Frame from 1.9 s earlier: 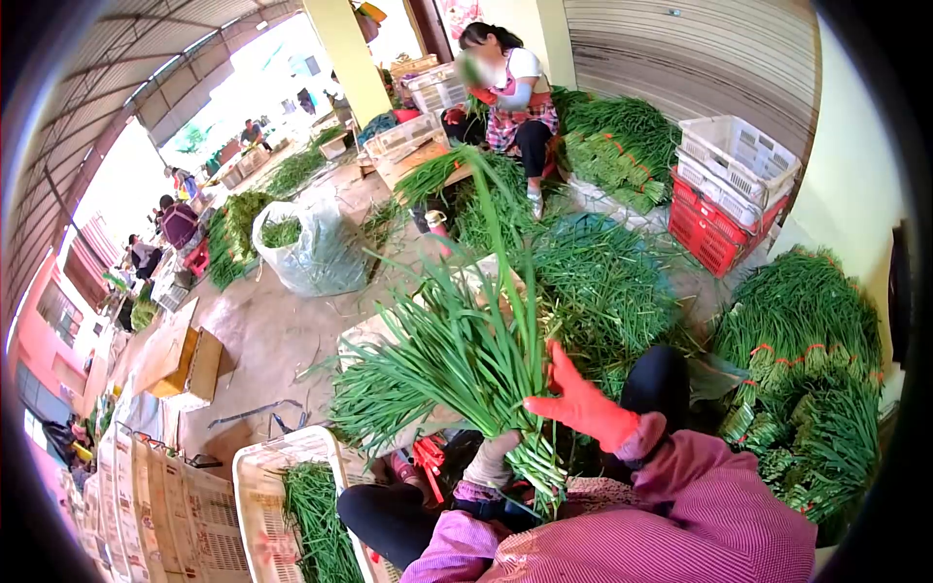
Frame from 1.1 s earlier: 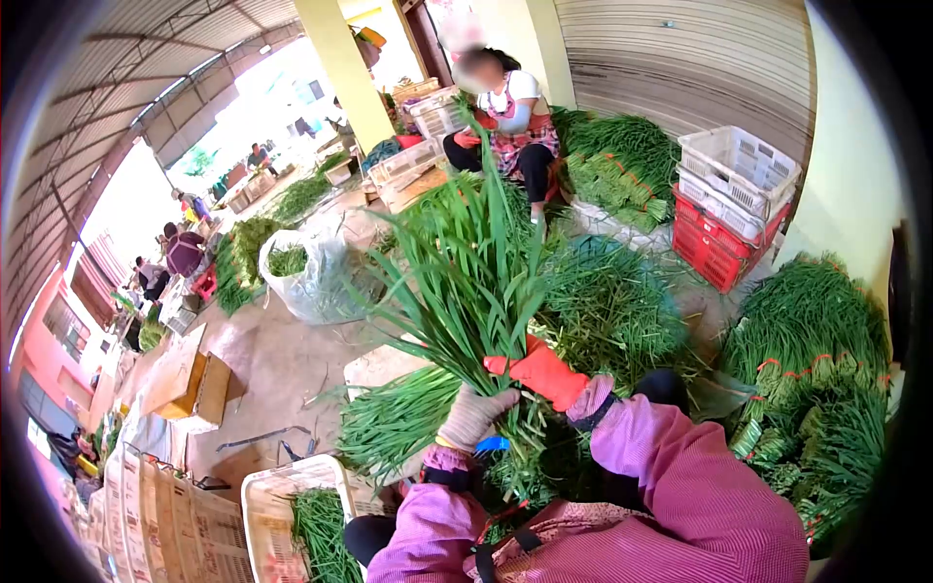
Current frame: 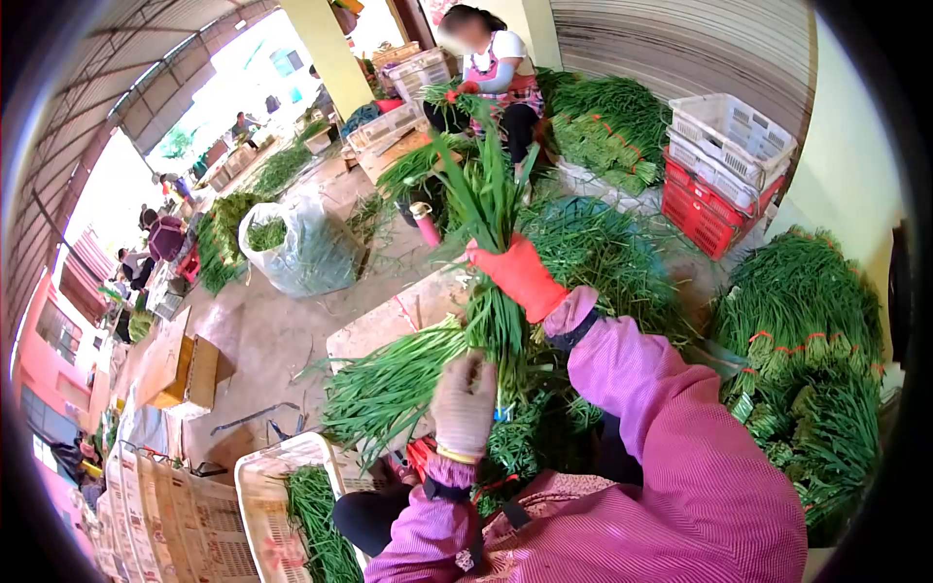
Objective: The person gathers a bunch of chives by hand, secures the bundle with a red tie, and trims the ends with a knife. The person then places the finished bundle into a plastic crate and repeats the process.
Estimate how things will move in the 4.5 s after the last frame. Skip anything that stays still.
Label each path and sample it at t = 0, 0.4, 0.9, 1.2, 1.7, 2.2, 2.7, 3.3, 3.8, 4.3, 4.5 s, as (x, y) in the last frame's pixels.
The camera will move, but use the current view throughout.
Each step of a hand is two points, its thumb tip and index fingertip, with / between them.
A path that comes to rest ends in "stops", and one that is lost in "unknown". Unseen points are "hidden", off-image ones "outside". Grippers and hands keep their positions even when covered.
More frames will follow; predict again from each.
bunch of green chives: (496, 277) (500, 439) (484, 412) (468, 431) (478, 445) (480, 444) (475, 435) (473, 435) (451, 450) (459, 467) (444, 467)
left hand: (496, 364)/(486, 349) (476, 372)/(531, 360) (504, 452)/(513, 444) (487, 496)/(489, 495) (465, 515)/(473, 500) (445, 504)/(423, 458) (393, 485)/(400, 441) (391, 472)/(396, 434) (369, 482)/(371, 453) (373, 483)/(382, 456) (359, 489)/(365, 467)
right hand: (470, 250)/(467, 239) (489, 421)/(468, 406) (542, 480)/(506, 475) (519, 371)/(528, 301) (587, 269)/(580, 275) (510, 378)/(529, 384) (544, 357)/(542, 373) (513, 369)/(520, 385) (600, 272)/(615, 258) (535, 406)/(532, 412) (584, 311)/(573, 328)

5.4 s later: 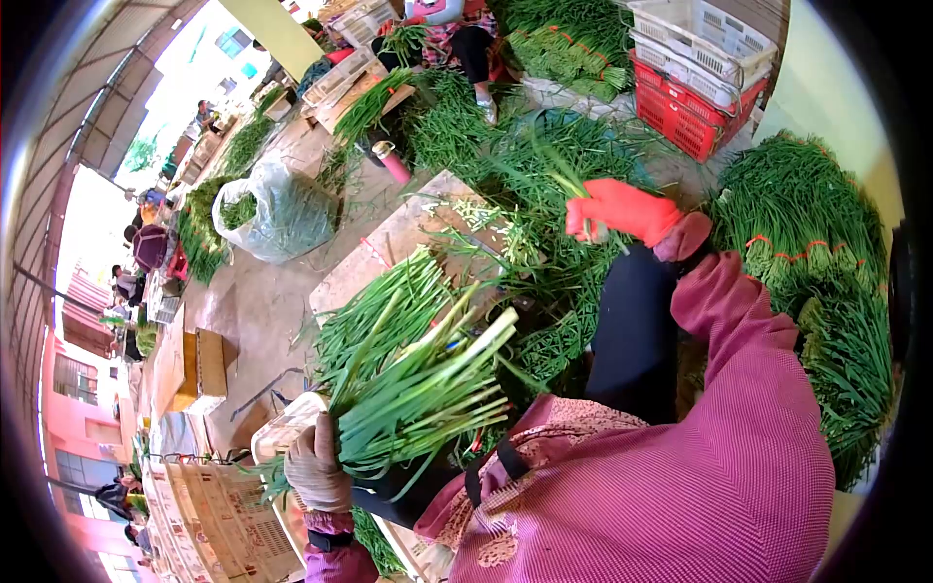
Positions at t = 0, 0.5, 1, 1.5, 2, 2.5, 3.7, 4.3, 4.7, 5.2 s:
bunch of green chives: (415, 405) (422, 380) (408, 365) (407, 366) (417, 369) (412, 377) (411, 360) (415, 378) (412, 378) (410, 365)
left hand: (333, 440)/(321, 407) (355, 422)/(333, 381) (372, 422)/(357, 387) (375, 432)/(367, 395) (397, 412)/(371, 377) (385, 435)/(376, 401) (421, 431)/(422, 436) (409, 468)/(419, 465) (405, 469)/(413, 469) (417, 452)/(419, 448)
right hand: (567, 212)/(567, 224) (499, 305)/(494, 315) (517, 268)/(508, 272) (504, 252)/(496, 270) (449, 349)/(474, 327) (525, 232)/(532, 232) (454, 327)/(470, 307) (497, 256)/(498, 263) (517, 223)/(522, 227) (488, 322)/(492, 310)

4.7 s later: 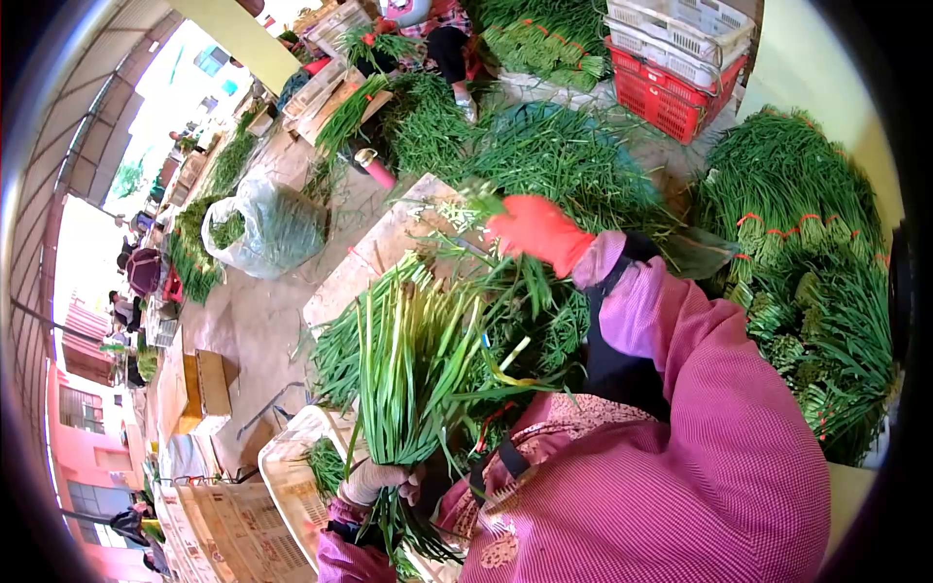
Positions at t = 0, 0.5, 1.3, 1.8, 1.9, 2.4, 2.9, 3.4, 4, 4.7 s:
left hand: (405, 476)/(414, 476) (417, 459)/(419, 454) (407, 465)/(413, 466) (414, 472)/(414, 470) (414, 473)/(418, 466) (411, 474)/(417, 465) (420, 472)/(421, 470) (417, 473)/(419, 470) (418, 468)/(421, 457) (407, 475)/(407, 470)
right hand: (499, 222)/(504, 225) (475, 325)/(480, 312) (488, 336)/(491, 318) (433, 308)/(429, 291) (438, 329)/(437, 318) (454, 302)/(469, 302) (466, 346)/(469, 357) (482, 252)/(470, 269) (461, 322)/(451, 321) (519, 256)/(532, 263)

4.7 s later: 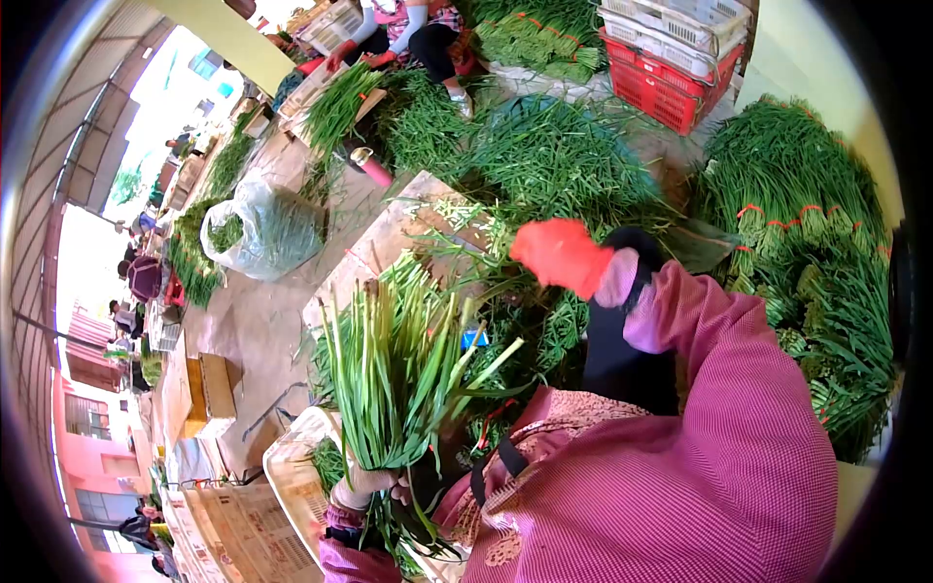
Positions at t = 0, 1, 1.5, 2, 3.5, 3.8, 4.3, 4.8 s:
bunch of green chives: (388, 391) (393, 378) (391, 370) (386, 382) (388, 384) (399, 382) (417, 387) (421, 388)
left hand: (406, 475)/(406, 470) (405, 463)/(411, 456) (397, 448)/(415, 445) (397, 461)/(402, 462) (403, 461)/(410, 461) (414, 456)/(419, 446) (433, 466)/(433, 448) (430, 468)/(433, 434)
right hand: (513, 254)/(526, 262) (466, 272)/(484, 300) (456, 356)/(463, 366) (507, 200)/(501, 201) (517, 182)/(514, 154) (458, 289)/(463, 270) (432, 310)/(436, 295) (441, 295)/(457, 275)

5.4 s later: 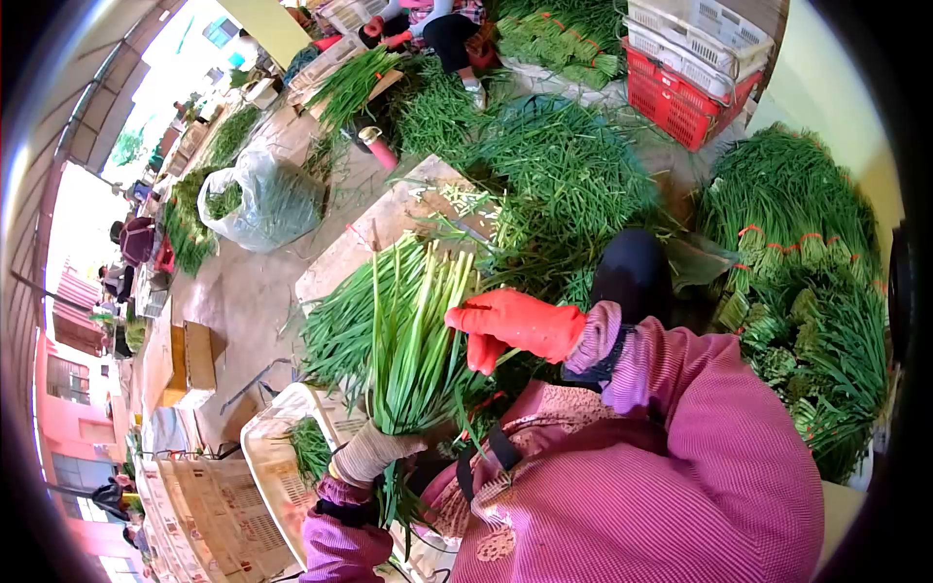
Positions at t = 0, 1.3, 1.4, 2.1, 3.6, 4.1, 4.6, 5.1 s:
bunch of green chives: (414, 364) (411, 374) (398, 369) (425, 377) (419, 390) (430, 398) (434, 399) (430, 392)
left hand: (422, 443)/(423, 413) (405, 454)/(412, 447) (399, 449)/(406, 442) (410, 458)/(407, 425) (391, 461)/(383, 437) (392, 458)/(388, 430) (394, 456)/(388, 423) (384, 451)/(373, 410)
right hand: (456, 307)/(461, 334) (495, 235)/(499, 236) (507, 228)/(509, 234) (467, 269)/(479, 263) (503, 249)/(505, 229) (471, 358)/(459, 349) (471, 367)/(473, 365) (479, 301)/(471, 308)

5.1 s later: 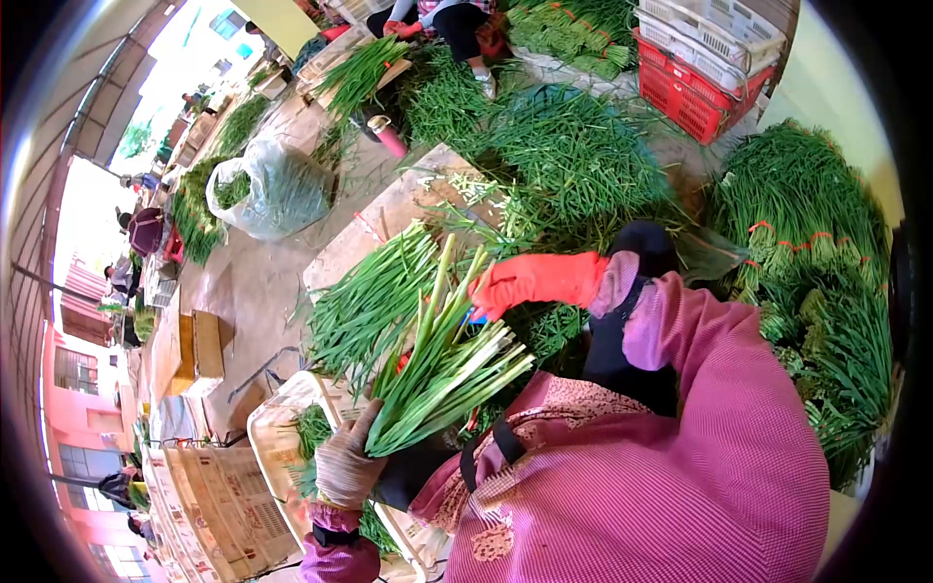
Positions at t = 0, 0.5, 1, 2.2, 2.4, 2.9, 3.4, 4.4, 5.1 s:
bunch of green chives: (434, 382) (421, 385) (425, 391) (354, 371) (361, 376) (377, 391) (379, 391) (387, 396) (398, 399)
left hand: (387, 440)/(377, 399) (357, 432)/(363, 399) (359, 428)/(364, 402) (369, 451)/(371, 443) (383, 458)/(379, 453) (388, 473)/(393, 467) (388, 473)/(395, 465) (389, 480)/(399, 461) (381, 479)/(393, 472)
right hand: (484, 291)/(476, 298) (555, 161)/(556, 153) (460, 321)/(474, 316) (413, 307)/(431, 291) (426, 337)/(431, 320) (408, 337)/(391, 336) (407, 315)/(402, 338) (417, 335)/(420, 291) (486, 225)/(490, 223)

